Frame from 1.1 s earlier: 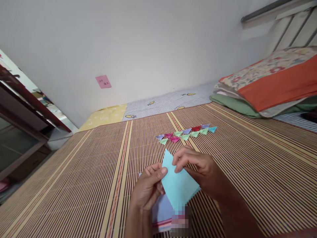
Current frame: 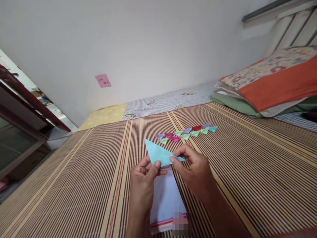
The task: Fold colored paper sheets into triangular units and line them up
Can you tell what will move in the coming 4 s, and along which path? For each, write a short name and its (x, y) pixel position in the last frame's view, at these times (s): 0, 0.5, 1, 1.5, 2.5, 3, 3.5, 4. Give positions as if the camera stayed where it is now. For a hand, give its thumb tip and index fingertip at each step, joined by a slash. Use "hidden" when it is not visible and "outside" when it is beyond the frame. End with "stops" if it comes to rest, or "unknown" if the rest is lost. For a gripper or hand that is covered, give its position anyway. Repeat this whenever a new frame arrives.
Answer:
light blue paper sheet: (160, 155) (165, 167) (172, 173) (173, 173) (173, 172) (171, 167) (172, 167) (169, 173)
left hand: (163, 160)/(162, 156) (162, 163)/(163, 168) (169, 168)/(172, 171) (170, 168)/(173, 171) (169, 168)/(171, 173) (167, 165)/(168, 172) (164, 162)/(166, 173) (160, 158)/(166, 172)
right hand: (173, 157)/(175, 160) (176, 155)/(174, 159) (172, 161)/(173, 159) (172, 161)/(174, 160) (174, 157)/(175, 163) (177, 162)/(175, 164) (175, 165)/(177, 168) (168, 165)/(157, 161)

